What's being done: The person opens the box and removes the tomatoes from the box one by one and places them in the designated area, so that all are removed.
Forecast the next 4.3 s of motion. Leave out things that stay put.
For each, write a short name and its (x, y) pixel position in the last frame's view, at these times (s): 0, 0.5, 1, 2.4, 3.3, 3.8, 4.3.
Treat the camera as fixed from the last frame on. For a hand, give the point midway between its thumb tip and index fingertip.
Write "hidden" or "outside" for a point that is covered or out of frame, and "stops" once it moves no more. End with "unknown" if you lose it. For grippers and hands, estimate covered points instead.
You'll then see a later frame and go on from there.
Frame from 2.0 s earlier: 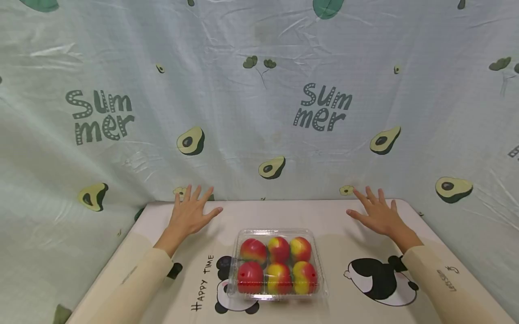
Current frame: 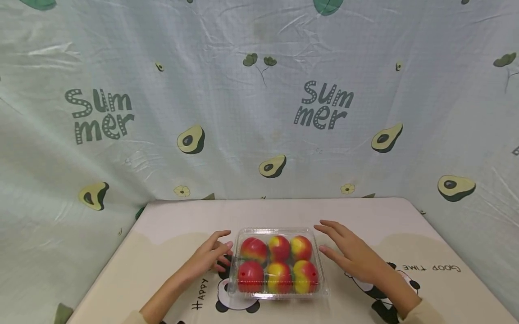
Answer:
left hand: (227, 237) (230, 253) (231, 266) stops
right hand: (313, 237) (285, 262) (263, 280) stops

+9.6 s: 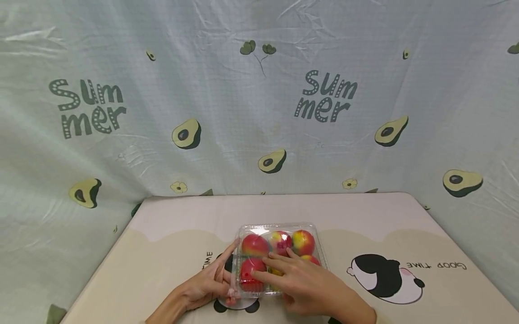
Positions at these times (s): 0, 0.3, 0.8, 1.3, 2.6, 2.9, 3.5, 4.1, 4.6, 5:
left hand: (234, 264) (233, 265) (235, 264) (234, 260) (233, 258) (233, 255) stops
right hand: (263, 287) (263, 287) (263, 286) (263, 286) (289, 271) (289, 270) (288, 269) (288, 267) (289, 266) (290, 257)

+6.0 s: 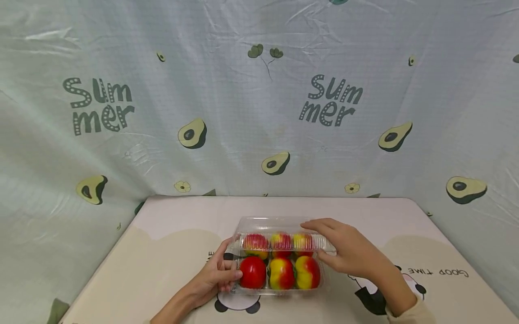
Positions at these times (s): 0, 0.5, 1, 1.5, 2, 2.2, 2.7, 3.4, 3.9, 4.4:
right hand: (304, 240) (313, 220) (313, 215) (312, 205) (314, 201) (314, 202) (313, 204) (310, 210) stops

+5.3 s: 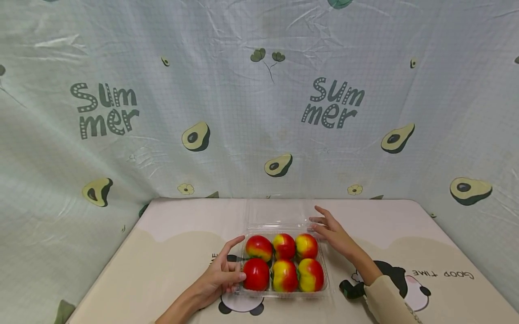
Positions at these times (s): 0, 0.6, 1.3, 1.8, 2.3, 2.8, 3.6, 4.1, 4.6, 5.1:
right hand: (310, 216) (308, 220) (307, 223) (307, 222) (308, 223) (301, 239) (300, 249) stops

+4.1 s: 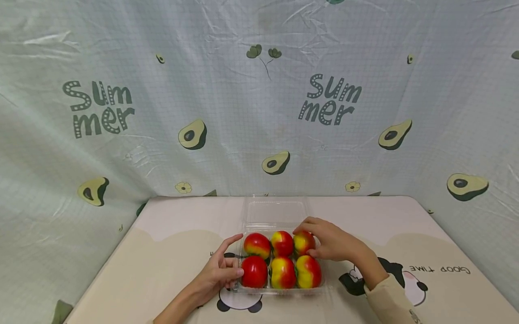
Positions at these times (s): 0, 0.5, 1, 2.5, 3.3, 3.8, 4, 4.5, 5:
red and yellow tomato: (304, 242) (304, 243) (305, 242) (306, 236) (308, 232) (309, 229) (311, 227) (322, 217) (331, 211)
right hand: (297, 246) (298, 248) (298, 246) (300, 240) (302, 237) (302, 233) (304, 230) (315, 220) (325, 212)

